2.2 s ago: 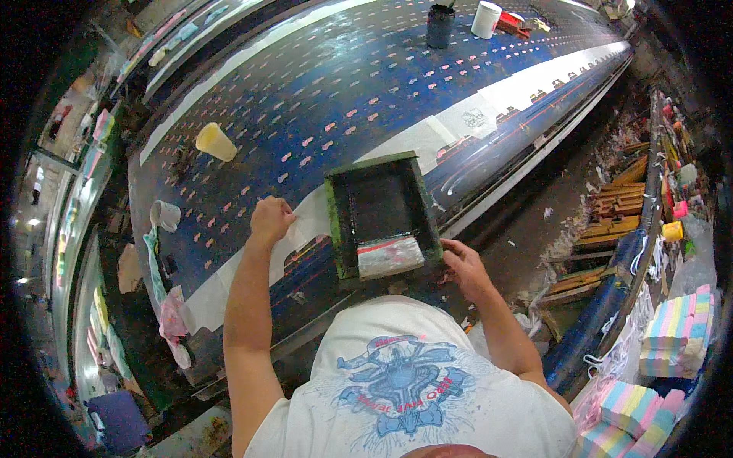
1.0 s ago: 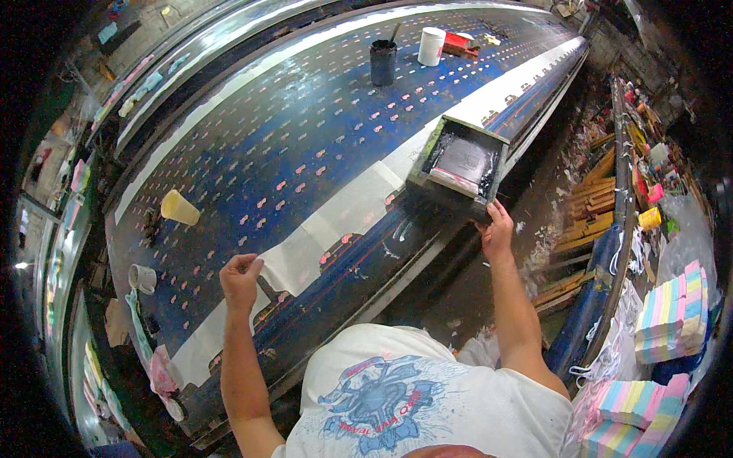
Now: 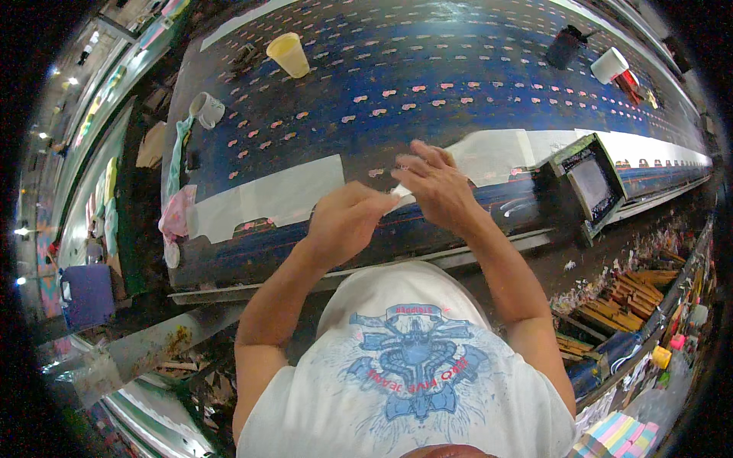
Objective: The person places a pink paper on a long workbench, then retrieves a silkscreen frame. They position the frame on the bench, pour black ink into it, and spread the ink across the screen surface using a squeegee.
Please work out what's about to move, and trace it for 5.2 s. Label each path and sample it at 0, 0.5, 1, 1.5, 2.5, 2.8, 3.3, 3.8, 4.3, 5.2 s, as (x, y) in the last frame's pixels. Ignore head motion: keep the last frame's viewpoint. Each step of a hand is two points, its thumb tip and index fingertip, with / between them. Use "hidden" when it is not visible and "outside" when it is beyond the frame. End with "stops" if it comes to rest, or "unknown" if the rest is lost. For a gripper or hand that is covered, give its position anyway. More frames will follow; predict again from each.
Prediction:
white cut fabric piece: (401, 195) (374, 224) (382, 177) (394, 170) (376, 171) (370, 168) (386, 169) stops
left hand: (385, 209)/(390, 203) (311, 205)/(306, 200) (324, 167)/(318, 157) (363, 188)/(364, 168) (432, 179)/(425, 171) (407, 174)/(406, 171) (428, 196)/(422, 161) (480, 230)/(491, 188) (487, 204)/(498, 171) (488, 183)/(483, 155)
right hand: (412, 186)/(402, 173) (439, 205)/(435, 202) (441, 155)/(447, 163) (443, 154)/(446, 160) (461, 171)/(454, 150) (429, 203)/(438, 172) (471, 200)/(472, 194) (607, 219)/(609, 218) (592, 250)/(588, 244) (589, 266)/(589, 254)

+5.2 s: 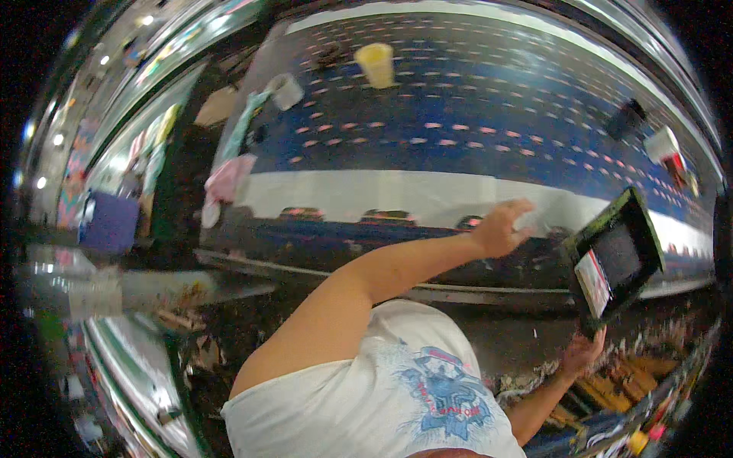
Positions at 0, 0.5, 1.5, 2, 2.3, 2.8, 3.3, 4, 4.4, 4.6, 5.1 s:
green-edged silkscreen frame: (613, 258) (401, 184) (259, 164) (266, 206) (276, 206) (274, 201) (274, 201) (277, 203) (278, 205) (263, 207) (265, 206)
silver squeegee with red blade: (592, 283) (387, 239) (249, 208) (267, 241) (263, 240) (258, 228) (269, 198) (259, 232) (259, 240) stops
left hand: (529, 232)/(530, 205) (348, 208)/(337, 177) (228, 189)/(222, 174) (249, 223)/(246, 215) (253, 224)/(251, 216) (256, 225)/(255, 217) (257, 225)/(254, 217) (256, 224)/(254, 218) (255, 222)/(253, 212) (254, 223)/(250, 208) (248, 223)/(244, 215)
right hand: (598, 333)/(602, 321) (455, 269)/(465, 234) (302, 222)/(307, 191) (303, 255)/(314, 229) (291, 247)/(286, 231) (268, 238)/(256, 225) (279, 197)/(269, 192) (267, 243)/(256, 231) (266, 260)/(257, 240) (290, 250)/(284, 225) (298, 268)/(299, 239)

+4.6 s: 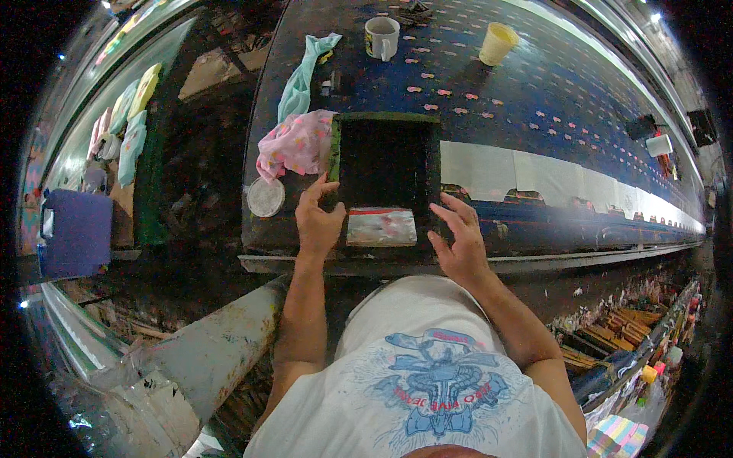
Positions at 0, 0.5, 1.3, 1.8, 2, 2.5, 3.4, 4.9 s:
green-edged silkscreen frame: (385, 180) (388, 179) (484, 185) (486, 183) (483, 180) (476, 180) (480, 183) (548, 192)
silver squeegee with red blade: (380, 227) (385, 229) (486, 229) (486, 228) (486, 227) (488, 220) (485, 219) (559, 231)
left hand: (337, 203)/(334, 182) (336, 203)/(334, 193) (445, 208)/(446, 200) (442, 207)/(440, 199) (442, 206)/(439, 200) (434, 205)/(431, 198) (443, 208)/(443, 202) (519, 213)/(520, 204)
right hand: (431, 235)/(434, 204) (436, 257)/(437, 221) (519, 244)/(523, 221) (511, 250)/(515, 226) (504, 252)/(498, 231) (509, 224)/(495, 213) (499, 234)/(486, 218) (562, 253)/(566, 232)

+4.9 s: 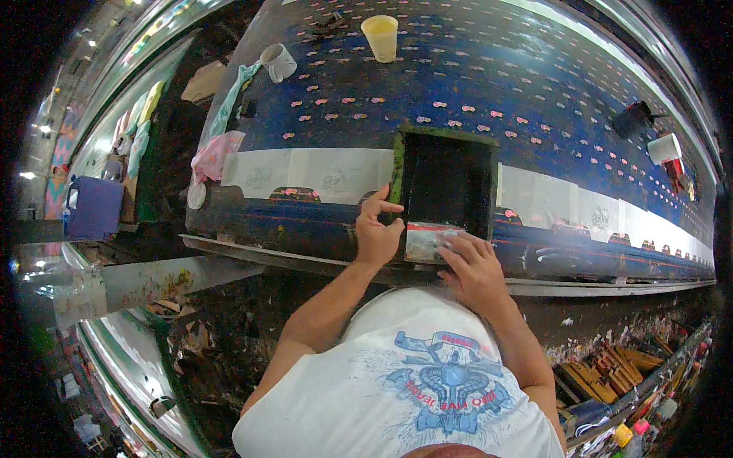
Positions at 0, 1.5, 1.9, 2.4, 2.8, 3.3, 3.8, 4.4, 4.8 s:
green-edged silkscreen frame: (444, 197) (440, 202) (517, 208) (532, 212) (534, 206) (534, 209) (531, 213) (541, 208) (600, 215)
silver squeegee with red blade: (435, 244) (438, 251) (514, 253) (536, 256) (544, 232) (538, 181) (537, 251) (532, 257) (591, 262)
left hand: (399, 220)/(398, 210) (398, 226)/(403, 207) (473, 228)/(478, 217) (493, 230)/(497, 218) (497, 228)/(499, 210) (493, 228)/(496, 208) (495, 231)/(497, 213) (496, 233)/(504, 220) (568, 239)/(576, 232)
right hand: (445, 272)/(442, 246) (465, 271)/(475, 246) (536, 277)/(547, 255) (538, 280)/(541, 258) (564, 237)/(553, 225) (557, 194)/(544, 178) (545, 268)/(537, 250) (562, 270)/(570, 251) (609, 274)/(616, 258)

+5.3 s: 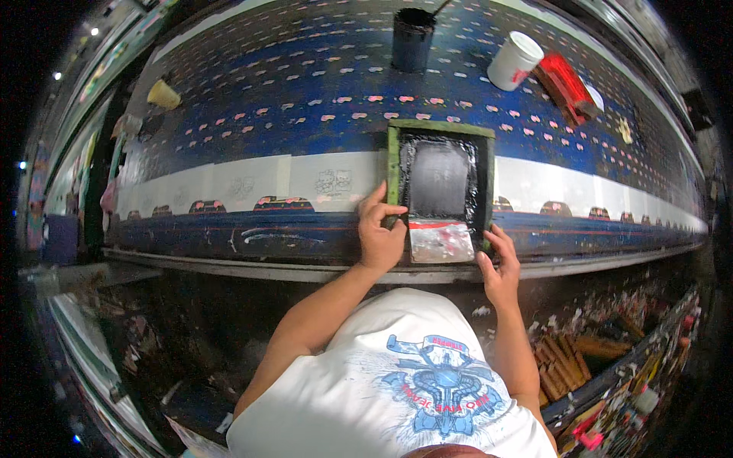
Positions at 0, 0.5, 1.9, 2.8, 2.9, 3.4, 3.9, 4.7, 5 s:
green-edged silkscreen frame: (440, 191) (445, 190) (440, 191) (502, 194) (518, 196) (538, 198) (532, 197) (535, 198) (559, 198)
silver squeegee with red blade: (441, 242) (445, 238) (440, 230) (489, 241) (506, 239) (532, 238) (538, 189) (531, 238) (543, 239)
left hand: (397, 221)/(401, 212) (405, 218)/(408, 208) (397, 209)/(398, 194) (449, 217)/(454, 208) (467, 218)/(472, 209) (487, 217)/(491, 207) (487, 213)/(490, 198) (493, 219)/(495, 200) (499, 222)/(505, 211)
right hand: (479, 255)/(485, 233) (458, 265)/(458, 242) (460, 245)/(441, 223) (517, 257)/(525, 237) (532, 256)/(539, 237) (538, 261)/(542, 242) (553, 196)/(547, 190) (545, 251)/(537, 234) (555, 251)/(554, 238)

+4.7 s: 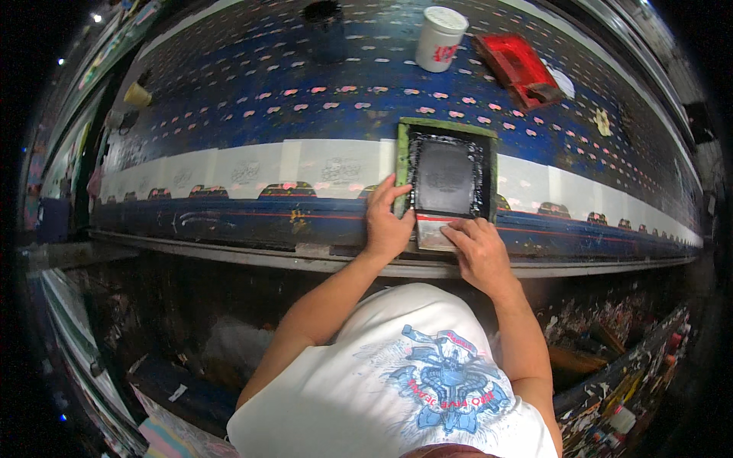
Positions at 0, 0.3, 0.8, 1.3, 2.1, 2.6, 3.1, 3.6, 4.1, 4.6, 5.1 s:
green-edged silkscreen frame: (447, 185) (468, 184) (535, 196) (529, 194) stops
silver squeegee with red blade: (443, 232) (460, 234) (527, 238) (530, 232) (525, 191) (526, 235) (526, 237) (541, 213) (565, 205) (567, 202) (613, 213)
black ink jar with stick: (325, 32) (325, 32) (325, 32) (325, 32) (325, 32) (325, 32) (325, 32) (317, 34) (310, 33) (347, 46) (528, 183)
left hand: (407, 210)/(407, 189) (412, 213)/(417, 201) (482, 216)/(488, 206) (481, 214)/(485, 200) (475, 207)/(465, 181) (474, 209)/(466, 181) (357, 104)/(310, 81) (340, 50)/(295, 46) (333, 43)/(294, 42) (363, 73)/(328, 41) (485, 174)/(498, 138)
right hand: (464, 249)/(448, 228) (477, 250)/(472, 234) (539, 251)/(537, 239) (543, 238)/(537, 229) (537, 202)/(528, 188) (533, 248)/(528, 234) (535, 254)/(531, 235) (558, 231)/(556, 217) (567, 217)/(570, 215) (564, 210)/(580, 193) (569, 280)/(593, 239)

